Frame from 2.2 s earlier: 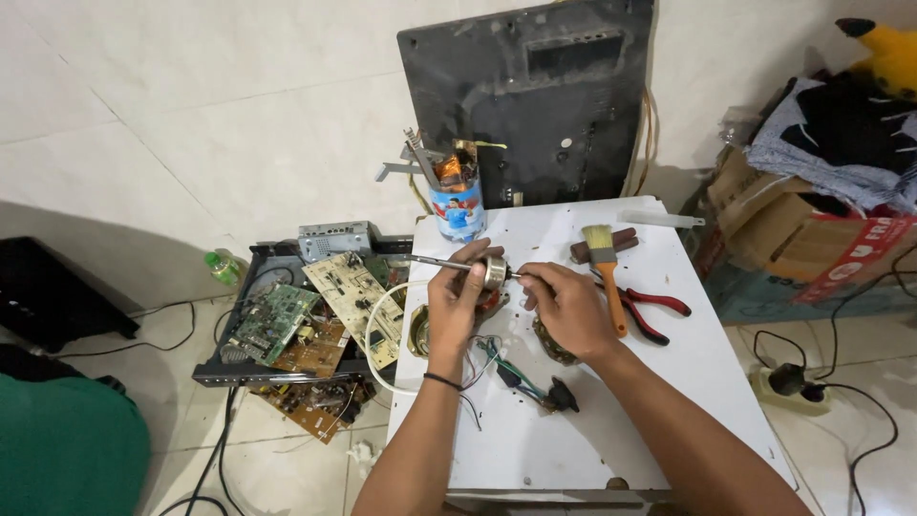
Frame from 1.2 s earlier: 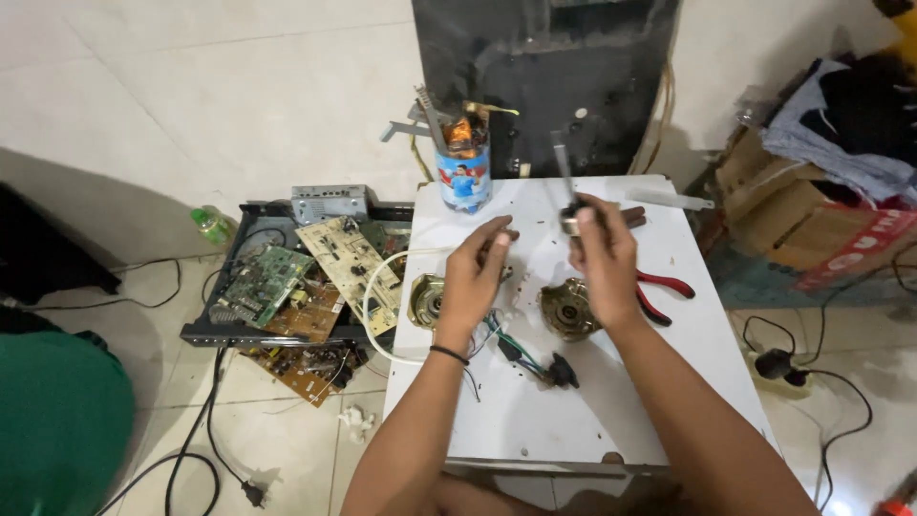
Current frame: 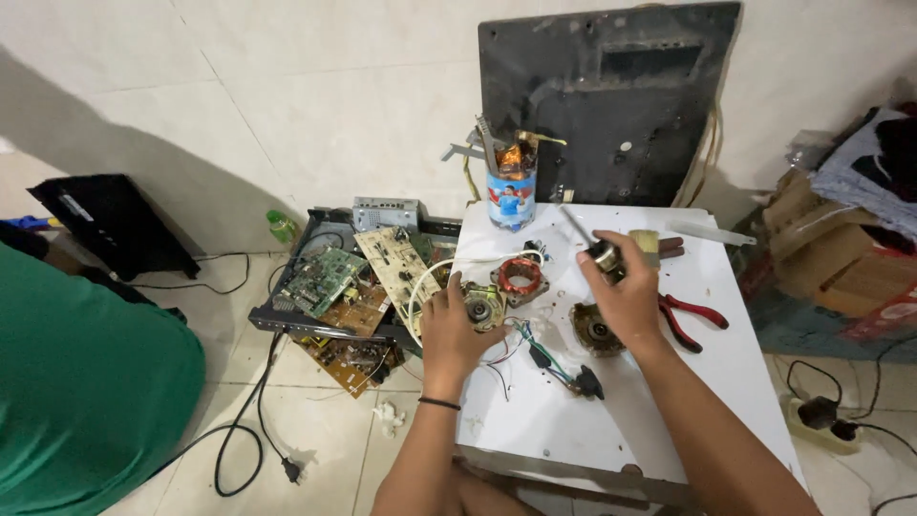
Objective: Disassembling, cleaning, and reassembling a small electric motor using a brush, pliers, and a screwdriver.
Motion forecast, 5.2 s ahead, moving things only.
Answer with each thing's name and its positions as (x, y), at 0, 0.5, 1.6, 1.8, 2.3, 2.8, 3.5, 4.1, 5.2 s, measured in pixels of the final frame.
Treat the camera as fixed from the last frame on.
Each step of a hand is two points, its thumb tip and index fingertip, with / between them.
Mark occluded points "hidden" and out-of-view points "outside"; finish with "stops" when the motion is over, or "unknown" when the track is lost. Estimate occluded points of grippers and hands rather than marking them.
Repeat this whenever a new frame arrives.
metal motor rotor with shaft: (603, 255) (575, 271) (606, 244) (606, 247) (600, 252) (593, 252) (555, 275) (537, 289) (519, 291)
brass-colored motor end cover: (481, 307) (476, 298) (512, 287) (511, 288) (502, 292) (501, 290) (507, 288) (505, 278) (503, 274)
left hand: (507, 332)/(456, 277) (499, 320)/(448, 256) (535, 312)/(490, 261) (507, 289)/(493, 260) (503, 304)/(497, 264) (498, 287)/(511, 266) (497, 283)/(514, 263) (500, 282)/(514, 262) (521, 300)/(496, 259)
right hand: (581, 256)/(596, 234) (562, 279)/(569, 248) (593, 247)/(594, 221) (596, 249)/(595, 224) (589, 257)/(593, 230) (588, 263)/(593, 233) (540, 299)/(546, 260) (526, 309)/(527, 270) (522, 308)/(516, 264)

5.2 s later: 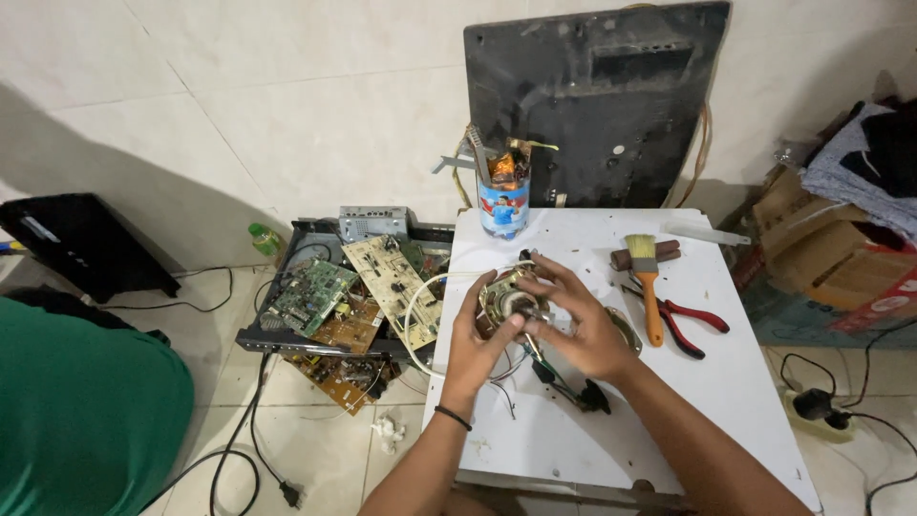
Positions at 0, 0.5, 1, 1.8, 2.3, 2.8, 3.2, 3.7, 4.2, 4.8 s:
metal motor rotor with shaft: (520, 307) (525, 311) (526, 314) (523, 311) (528, 303) (529, 295) (531, 294) (522, 301) (516, 306) (469, 291)
brass-colored motor end cover: (507, 301) (509, 304) (512, 307) (511, 304) (513, 302) (512, 299) (512, 299) (507, 305) (505, 314) (467, 300)
left hand: (522, 316)/(493, 271) (517, 311)/(499, 270) (517, 314)/(504, 275) (504, 307)/(497, 275) (489, 326)/(498, 266) (506, 323)/(492, 264) (500, 327)/(505, 305) (504, 334)/(496, 306) (539, 358)/(497, 272) (509, 316)/(441, 267)
right hand: (524, 325)/(516, 278) (534, 306)/(527, 287) (535, 302)/(539, 296) (535, 297)/(534, 289) (524, 321)/(524, 277) (536, 306)/(531, 269) (542, 308)/(534, 278) (530, 313)/(521, 274) (528, 322)/(519, 284) (552, 285)/(559, 249)

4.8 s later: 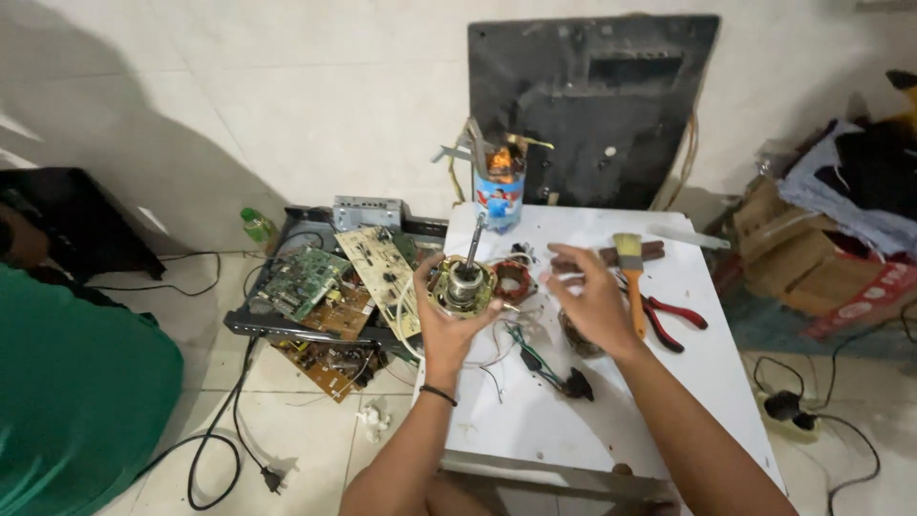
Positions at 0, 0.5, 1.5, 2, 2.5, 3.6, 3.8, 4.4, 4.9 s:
metal motor rotor with shaft: (464, 281) (448, 276) (478, 286) (486, 290) (491, 292) (504, 291) (509, 297) (513, 306) (513, 309)
brass-colored motor end cover: (461, 290) (446, 285) (470, 294) (478, 296) (484, 298) (470, 297) (475, 303) (479, 303) (483, 306)
copper-wound stator with white cable: (512, 281) (511, 280) (561, 257) (565, 247) (550, 262) (495, 295) (502, 300) (507, 303) (504, 307)
left hand: (502, 306)/(437, 257) (491, 295)/(421, 261) (514, 315)/(451, 258) (517, 320)/(461, 261) (523, 324)/(467, 261) (516, 333)/(461, 270) (520, 336)/(468, 261) (528, 340)/(478, 275) (525, 342)/(481, 274)
right hand: (544, 279)/(552, 245) (501, 308)/(533, 257) (587, 243)/(567, 237) (606, 228)/(574, 214) (538, 300)/(563, 216) (488, 334)/(501, 262) (497, 340)/(510, 268) (494, 343)/(513, 276) (490, 341)/(510, 277)

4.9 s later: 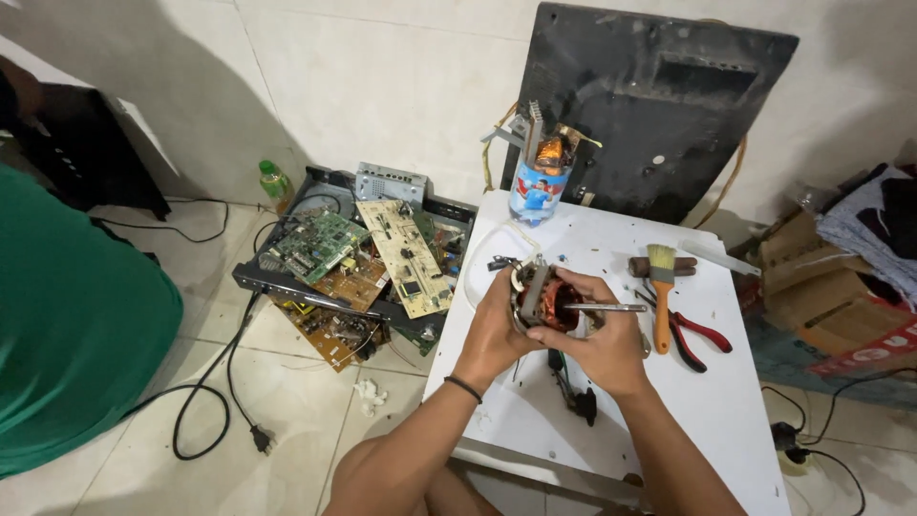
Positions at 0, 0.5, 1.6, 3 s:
brass-colored motor end cover: (520, 297) (517, 291) (516, 299) (535, 282)
left hand: (560, 339)/(521, 264) (551, 339)/(511, 269) (552, 344)/(513, 264) (539, 302)/(526, 267)

